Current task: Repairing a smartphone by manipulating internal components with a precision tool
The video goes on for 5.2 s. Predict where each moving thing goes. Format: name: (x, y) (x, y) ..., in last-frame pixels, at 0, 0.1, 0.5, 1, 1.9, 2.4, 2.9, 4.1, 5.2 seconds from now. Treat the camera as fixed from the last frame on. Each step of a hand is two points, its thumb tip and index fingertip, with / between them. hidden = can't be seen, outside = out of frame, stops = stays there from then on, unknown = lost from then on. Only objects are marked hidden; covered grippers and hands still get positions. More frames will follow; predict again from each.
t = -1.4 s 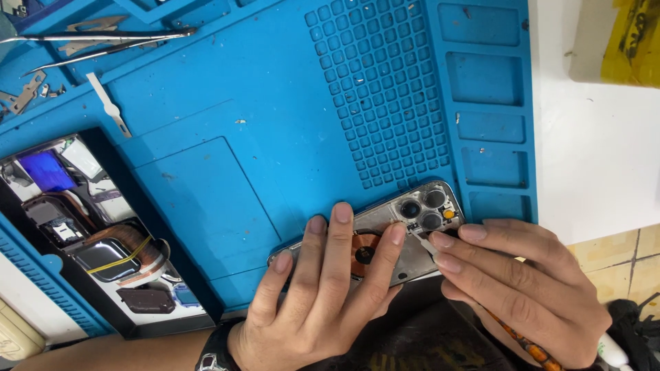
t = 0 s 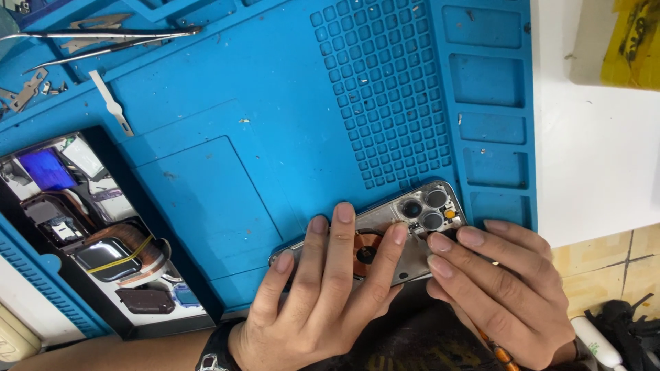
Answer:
smartphone with exposed copper coil: (367, 247) (367, 248) (367, 247) (367, 248) (368, 247) (369, 248) (368, 247) (370, 249) (396, 330)
orange-handled precision knife: (474, 325) (472, 325) (472, 326) (477, 326) (478, 329) (479, 331) (479, 330) (483, 330) outside
left hand: (407, 293)/(402, 226) (406, 294)/(401, 228) (409, 295)/(402, 226) (408, 292)/(403, 228) (410, 289)/(403, 226) (412, 291)/(404, 227) (410, 292)/(403, 229) (418, 291)/(406, 228) (431, 329)/(359, 302)
right hand: (428, 285)/(434, 262) (427, 285)/(435, 263) (429, 282)/(433, 263) (429, 287)/(436, 263) (427, 280)/(436, 262) (429, 281)/(436, 262) (427, 280)/(436, 262) (431, 285)/(439, 263) outside/(563, 365)

